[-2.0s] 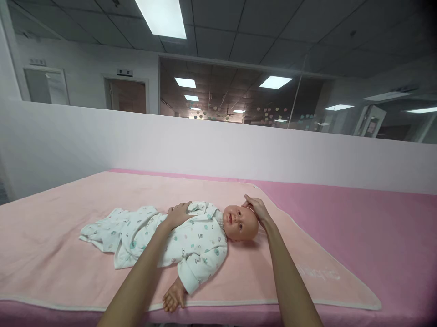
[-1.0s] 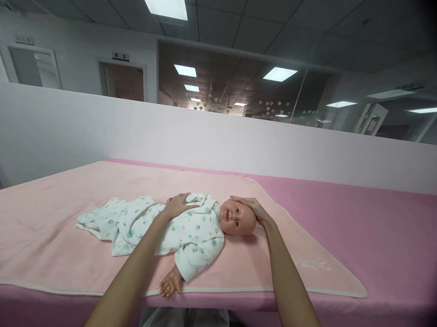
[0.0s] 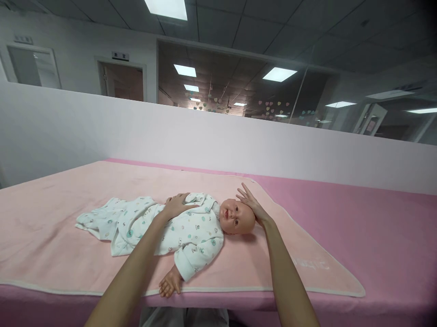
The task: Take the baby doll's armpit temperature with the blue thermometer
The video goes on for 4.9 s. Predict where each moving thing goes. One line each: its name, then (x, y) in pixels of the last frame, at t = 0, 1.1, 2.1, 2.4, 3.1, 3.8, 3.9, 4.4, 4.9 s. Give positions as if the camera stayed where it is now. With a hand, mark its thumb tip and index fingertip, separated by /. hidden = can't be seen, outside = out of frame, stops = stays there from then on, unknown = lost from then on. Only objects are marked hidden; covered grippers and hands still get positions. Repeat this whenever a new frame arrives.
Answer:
blue-capped thermometer: hidden hidden hidden hidden (215, 195) (199, 196) stops
left hand: (196, 204)/(191, 193) (196, 204)/(190, 194) (200, 191)/(200, 199) (200, 192)/(200, 201) (201, 194)/(206, 201) (189, 184)/(196, 191) (189, 184)/(195, 191) (192, 188)/(194, 191) (193, 191)/(193, 187)
right hand: (242, 197)/(242, 184) (240, 197)/(234, 198) (218, 204)/(213, 204) (206, 206)/(199, 203) (228, 185)/(224, 185) (215, 195)/(210, 197) (215, 195)/(210, 198) (215, 197)/(213, 194) (216, 199)/(217, 193)

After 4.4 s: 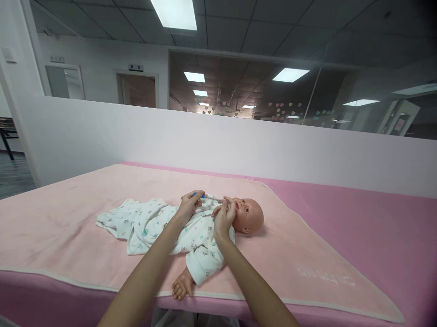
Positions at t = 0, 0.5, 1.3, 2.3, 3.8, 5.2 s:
blue-capped thermometer: (209, 197) (210, 197) (210, 197) (212, 197) (212, 199) (270, 263)
left hand: (202, 191)/(204, 194) (203, 194)/(204, 190) (204, 197)/(204, 190) (204, 195)/(204, 191) (201, 190)/(203, 191) (222, 209)/(224, 205)
right hand: (226, 201)/(224, 198) (227, 203)/(227, 197) (225, 203)/(224, 198) (226, 201)/(223, 197) (226, 200)/(222, 199) (279, 272)/(284, 273)

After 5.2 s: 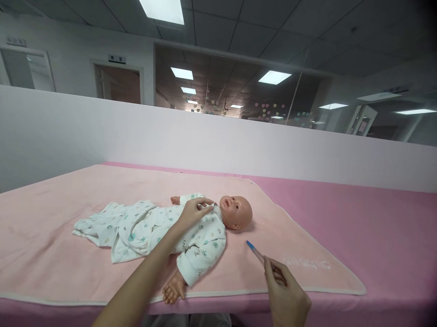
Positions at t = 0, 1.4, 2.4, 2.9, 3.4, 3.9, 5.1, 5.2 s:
left hand: (213, 208)/(215, 204) (208, 208)/(213, 205) (209, 207)/(214, 203) (208, 211)/(214, 206) (208, 210)/(211, 209) (208, 210)/(212, 206) (192, 209)/(193, 213) (193, 212)/(194, 214)
right hand: (267, 264)/(272, 265) (215, 210)/(208, 207) (214, 210)/(211, 206) (214, 210)/(211, 205) (215, 211)/(212, 211) (215, 212)/(209, 211) (200, 215)/(197, 216) (200, 215)/(198, 216)

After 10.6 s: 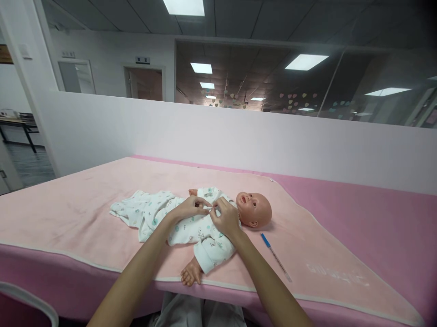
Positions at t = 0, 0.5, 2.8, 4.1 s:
left hand: (210, 212)/(212, 208) (209, 209)/(211, 209) (213, 229)/(219, 211) (192, 212)/(195, 212)
right hand: (216, 208)/(215, 210) (215, 208)/(214, 210) (219, 205)/(215, 205) (200, 207)/(201, 210)

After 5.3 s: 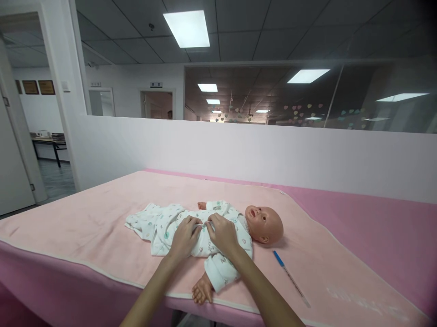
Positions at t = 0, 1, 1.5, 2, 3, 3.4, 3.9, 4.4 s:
blue-capped thermometer: (291, 277) (291, 277) (291, 277) (262, 236) (237, 206) (235, 235) (251, 221) (292, 273)
left hand: (200, 225)/(203, 227) (202, 225)/(205, 224) (203, 225)/(211, 220) (228, 221)/(236, 216) (202, 201)/(208, 204) (208, 203)/(214, 210) (211, 205)/(216, 213) (238, 222)/(240, 223)
right hand: (208, 222)/(210, 224) (212, 220)/(209, 221) (289, 283)/(291, 279) (275, 242)/(272, 243) (234, 189)/(237, 196) (233, 210)/(236, 215) (248, 203)/(238, 223) (291, 270)/(277, 258)

